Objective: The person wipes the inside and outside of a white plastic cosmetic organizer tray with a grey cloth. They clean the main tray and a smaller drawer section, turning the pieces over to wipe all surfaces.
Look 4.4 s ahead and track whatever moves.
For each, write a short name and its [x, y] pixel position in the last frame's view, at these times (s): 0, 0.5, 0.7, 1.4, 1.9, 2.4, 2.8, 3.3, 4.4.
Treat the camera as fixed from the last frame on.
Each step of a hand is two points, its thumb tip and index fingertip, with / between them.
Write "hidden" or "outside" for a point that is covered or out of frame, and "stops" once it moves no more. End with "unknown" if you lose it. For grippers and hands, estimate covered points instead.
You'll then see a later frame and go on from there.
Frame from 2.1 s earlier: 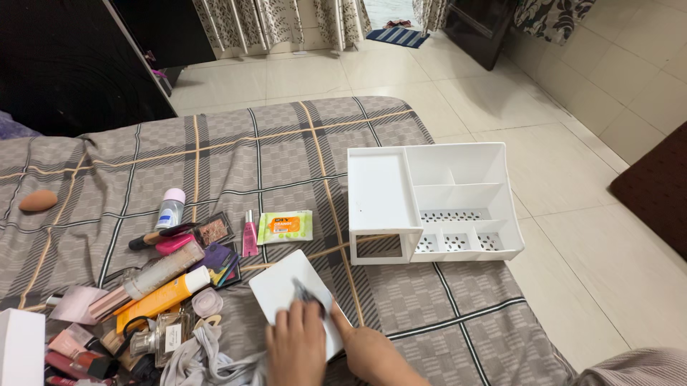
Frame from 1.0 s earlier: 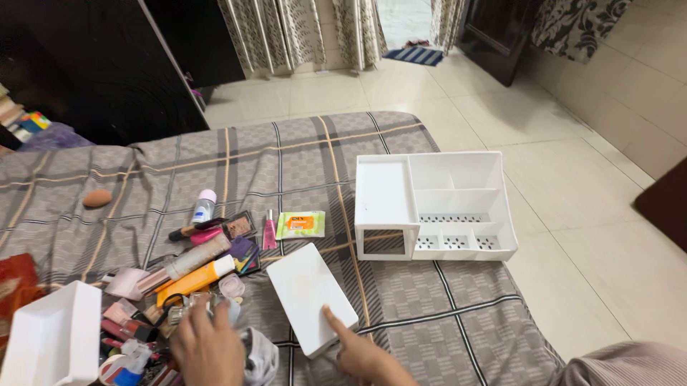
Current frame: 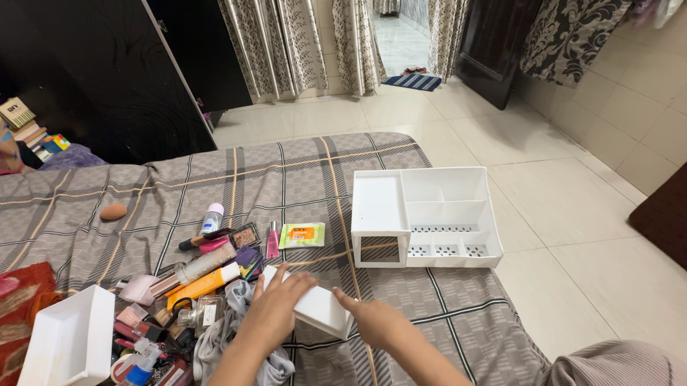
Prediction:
small white plastic drawer: [308, 302] [313, 302] [317, 303] [302, 301] [301, 302] [310, 303] [306, 304] [301, 298] [286, 286]
grey cloth: [234, 338] [234, 338] [234, 338] [249, 329] [253, 304] [267, 292] [268, 286] [257, 294] [256, 285]
left hand: [282, 304]/[315, 280] [290, 298]/[320, 279] [293, 298]/[323, 281] [258, 328]/[249, 303] [310, 325]/[311, 302] [291, 298]/[287, 274] [295, 300]/[292, 272] [323, 328]/[302, 276] [272, 286]/[269, 261]
right hand: [367, 319]/[329, 283] [374, 345]/[342, 291] [365, 326]/[339, 289] [357, 365]/[338, 304] [349, 364]/[339, 313] [352, 353]/[344, 302] [346, 353]/[341, 308] [337, 351]/[339, 296] [325, 327]/[318, 279]

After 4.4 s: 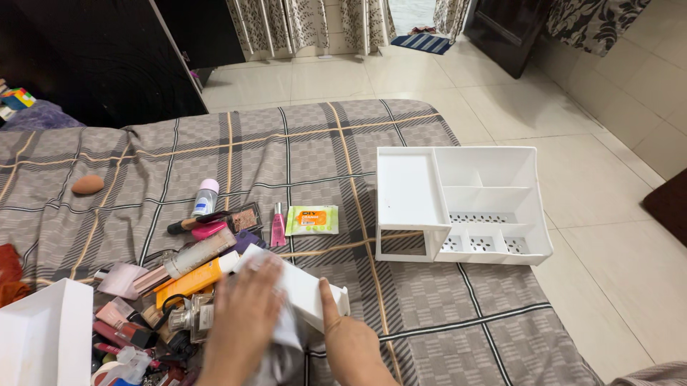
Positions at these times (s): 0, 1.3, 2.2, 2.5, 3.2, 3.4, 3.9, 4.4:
small white plastic drawer: [293, 287] [289, 282] [341, 334] [315, 304] [302, 307] [304, 298] [321, 282] [325, 283]
grey cloth: [274, 322] [265, 321] [307, 367] [270, 356] [288, 371] [290, 365] [303, 344] [293, 328]
left hand: [281, 295]/[275, 263] [254, 267]/[245, 244] [333, 316]/[314, 263] [344, 333]/[329, 271] [294, 261]/[283, 241] [293, 256]/[288, 239] [312, 249]/[305, 223] [312, 275]/[307, 247]
right hand: [341, 334]/[331, 279] [343, 347]/[334, 281] [390, 357]/[369, 316] [375, 353]/[345, 285] [345, 359]/[313, 292] [350, 351]/[328, 284] [355, 331]/[342, 272] [352, 331]/[341, 269]

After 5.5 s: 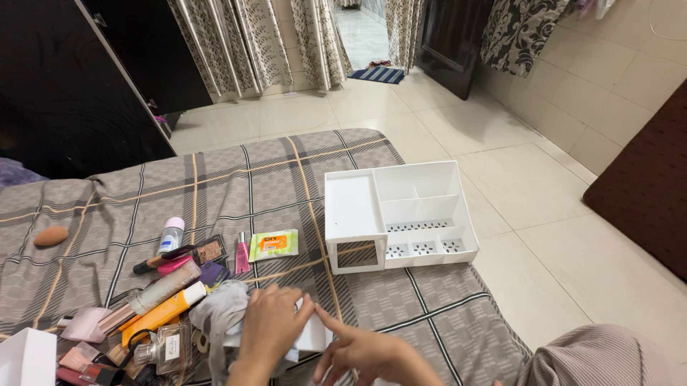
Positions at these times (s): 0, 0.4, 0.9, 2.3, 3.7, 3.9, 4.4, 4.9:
small white plastic drawer: [292, 331] [270, 330] [271, 330] [286, 328] [301, 303] [279, 324] [282, 313] [282, 302]
grey cloth: [228, 322] [236, 327] [232, 321] [229, 321] [250, 322] [218, 329] [231, 349] [229, 352]
left hand: [311, 297]/[301, 300] [313, 306]/[308, 297] [307, 324]/[303, 295] [269, 325]/[264, 304] [277, 275]/[276, 272] [172, 296]/[179, 288] [266, 341]/[255, 284] [256, 301]/[232, 281]
right hand: [337, 370]/[317, 305] [338, 360]/[320, 302] [341, 350]/[330, 302] [347, 349]/[328, 299] [339, 348]/[322, 304] [349, 324]/[329, 284] [352, 307]/[330, 288] [349, 318]/[318, 278]

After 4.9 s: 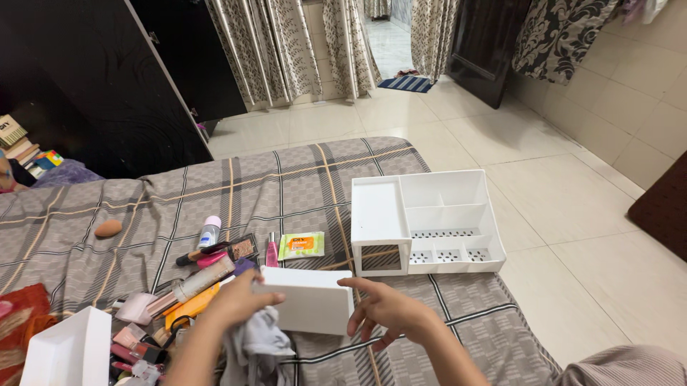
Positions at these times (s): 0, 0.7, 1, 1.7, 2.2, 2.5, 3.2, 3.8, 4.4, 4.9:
small white plastic drawer: [307, 301] [302, 364] [317, 363] [321, 328] [321, 328] [313, 322] [309, 322] stops
grey cloth: [255, 345] [212, 377] [238, 376] [148, 385] [248, 349] [245, 342] [278, 343] [257, 347] [265, 341] [255, 349]
left hand: [283, 298]/[261, 279] outside [296, 330]/[270, 337] [149, 322]/[148, 318] [332, 321]/[304, 297] [313, 315]/[298, 294] [322, 334]/[317, 319] [283, 310]/[271, 303] [325, 319]/[318, 301] [292, 314]/[279, 303]
right hand: [371, 320]/[342, 280] [378, 316]/[354, 296] [401, 306]/[373, 288] [351, 319]/[337, 283] [365, 316]/[378, 276] [372, 360]/[342, 312] [365, 359]/[347, 313] [373, 371]/[349, 310] [354, 359]/[359, 316] [361, 349]/[344, 300]

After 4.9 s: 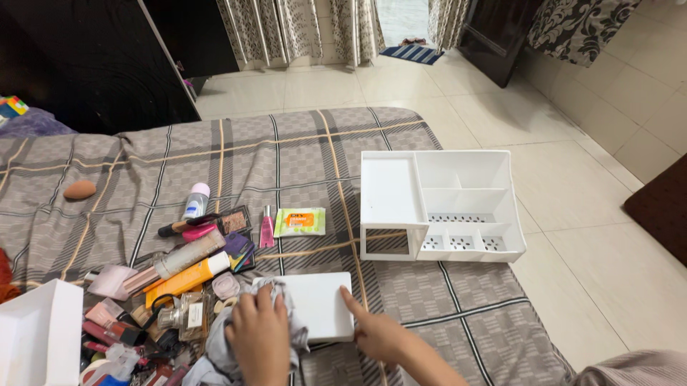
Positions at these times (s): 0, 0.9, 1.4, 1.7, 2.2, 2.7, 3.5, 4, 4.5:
grey cloth: [245, 338] [275, 333] [274, 330] [275, 323] [283, 321] [275, 331] [265, 336] [257, 332] [243, 322]
left hand: [287, 300]/[273, 288] [350, 337]/[343, 305] [352, 343]/[351, 300] [343, 329]/[349, 299] [328, 331]/[335, 307] [308, 331]/[310, 312] [295, 324]/[301, 306] [245, 318]/[236, 298] [290, 310]/[282, 280]
right hand: [361, 337]/[344, 285] [361, 352]/[360, 294] [354, 330]/[348, 283] [350, 317]/[360, 263] [336, 321]/[338, 272] [319, 323]/[339, 267] [311, 316]/[337, 271] [312, 315]/[340, 269] [316, 314]/[348, 266]

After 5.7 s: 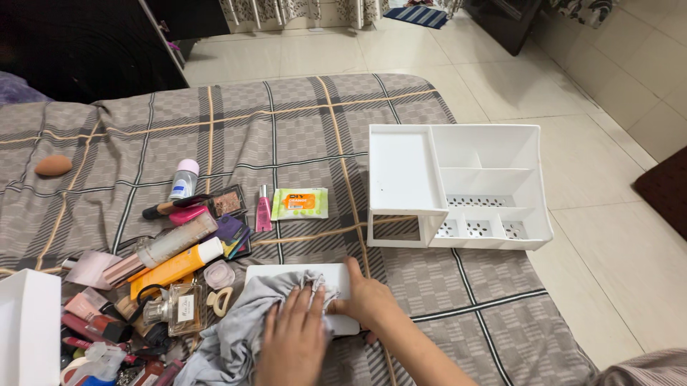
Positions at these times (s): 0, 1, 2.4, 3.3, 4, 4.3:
grey cloth: [247, 327] [244, 323] [248, 326] [226, 312] [235, 327] [243, 330]
left hand: [323, 322]/[318, 288] [307, 310]/[299, 276] [323, 298]/[315, 272] [277, 281]/[274, 252] [274, 320]/[272, 294] [266, 324]/[265, 301]

